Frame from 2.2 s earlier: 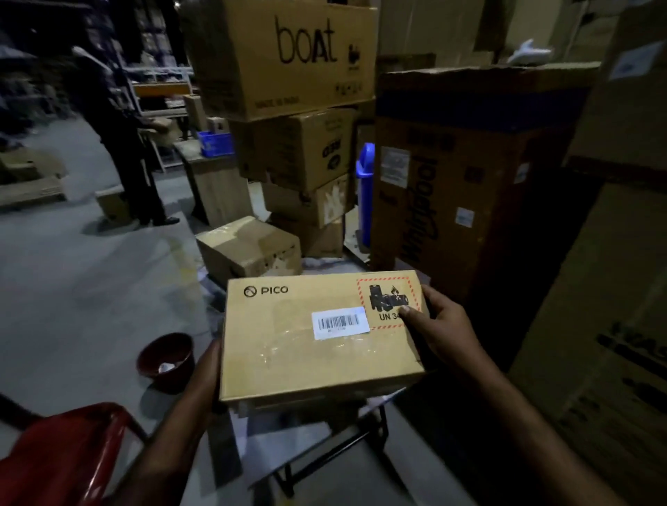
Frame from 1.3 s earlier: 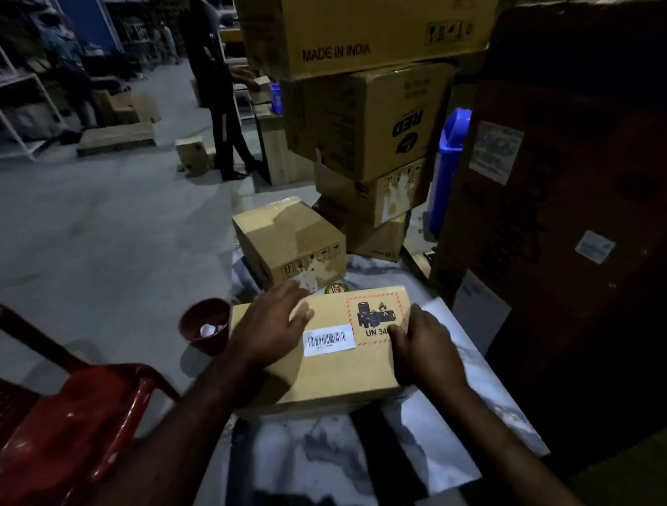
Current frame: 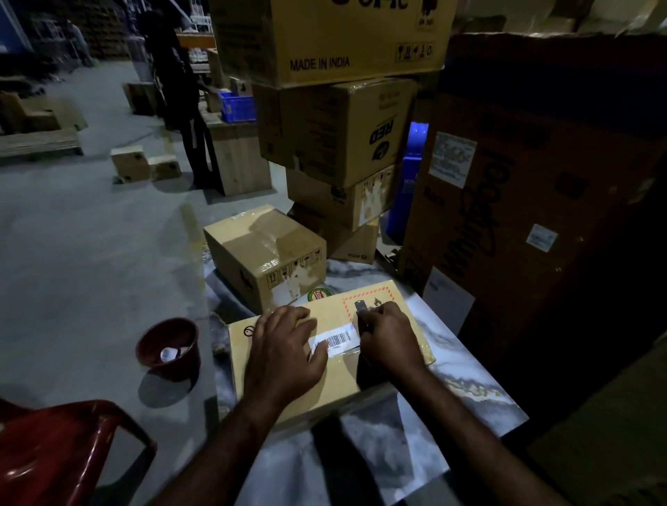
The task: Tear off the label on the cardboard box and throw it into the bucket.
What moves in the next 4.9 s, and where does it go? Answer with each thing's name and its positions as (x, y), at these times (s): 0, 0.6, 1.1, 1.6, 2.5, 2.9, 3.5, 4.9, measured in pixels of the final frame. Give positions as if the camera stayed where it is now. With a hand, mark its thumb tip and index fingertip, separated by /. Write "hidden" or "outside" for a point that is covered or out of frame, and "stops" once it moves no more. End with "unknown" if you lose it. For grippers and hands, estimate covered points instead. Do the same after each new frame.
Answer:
white barcode label: (335, 340) (335, 340) (335, 340) (334, 349) (339, 351) (343, 349) (349, 343) (291, 284)
left hand: (322, 344)/(313, 327) (323, 351)/(316, 335) (322, 356)/(317, 338) (320, 353)/(318, 334) (330, 348)/(322, 348) (334, 347)/(326, 347) (340, 342)/(337, 332) (289, 285)/(284, 284)
right hand: (365, 331)/(357, 326) (360, 336)/(357, 320) (341, 342)/(346, 334) (344, 338)/(349, 327) (358, 347)/(352, 347) (357, 348)/(353, 344) (360, 350)/(356, 333) (315, 321)/(341, 320)

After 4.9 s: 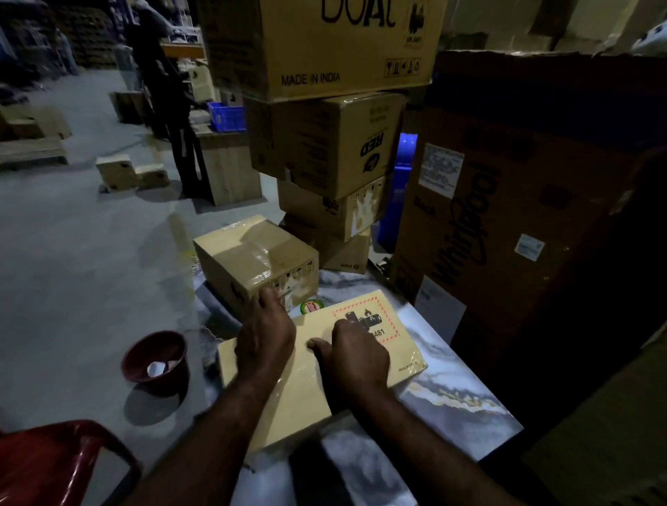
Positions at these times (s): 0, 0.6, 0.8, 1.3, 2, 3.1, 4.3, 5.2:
PICO cardboard box: (321, 373) (321, 373) (321, 373) (321, 373) (321, 373) (321, 373) (321, 373) (307, 349)
white barcode label: (283, 297) hidden hidden hidden (291, 304) (294, 292) (281, 291) (183, 266)
left hand: (282, 299)/(277, 298) (272, 303)/(268, 299) (282, 299)/(280, 299) (281, 299)/(279, 299) (288, 302)/(287, 300) (280, 300)/(277, 295) (276, 299)/(275, 297) (176, 274)/(178, 276)
right hand: (309, 336)/(335, 334) (299, 354)/(316, 348) (287, 403)/(320, 380) (286, 442)/(325, 398) (299, 380)/(335, 328) (258, 387)/(287, 330) (320, 369)/(320, 335) (377, 306)/(392, 328)

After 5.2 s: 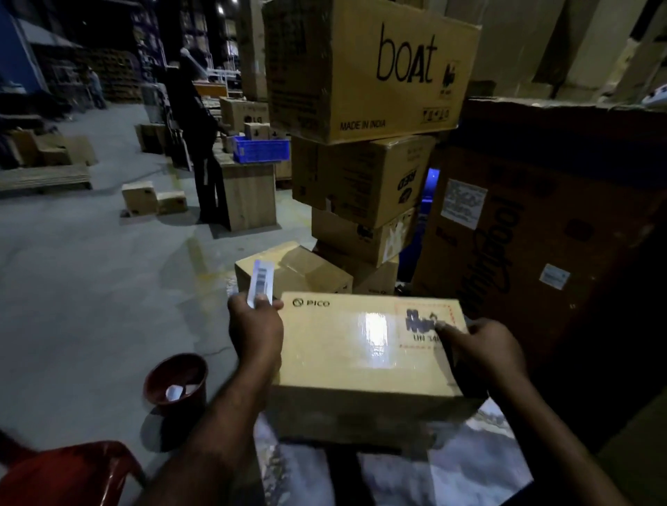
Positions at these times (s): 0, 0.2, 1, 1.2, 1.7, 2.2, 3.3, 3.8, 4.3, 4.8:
PICO cardboard box: (370, 363) (368, 288) (298, 273) (285, 262) (281, 257) (281, 257) (281, 257) (281, 257) (281, 257) hidden
white barcode label: (261, 284) (254, 220) (212, 224) (231, 233) (263, 240) (316, 276) (116, 384) (60, 362) (142, 337) (178, 351)
left hand: (255, 291)/(253, 293) (251, 228)/(250, 232) (217, 232)/(223, 232) (233, 241)/(239, 238) (263, 246)/(267, 245) (317, 283)/(317, 285) (101, 393)/(104, 394) (30, 381)/(24, 379) (99, 329)/(91, 336) (138, 343)/(137, 349)
right hand: (437, 324)/(450, 345) (445, 264)/(463, 272) (332, 292)/(344, 287) (317, 292)/(320, 288) (304, 277)/(306, 273) (324, 260)/(346, 250) (143, 373)/(145, 374) (83, 354)/(79, 352) (152, 330)/(155, 332) (184, 343)/(187, 344)

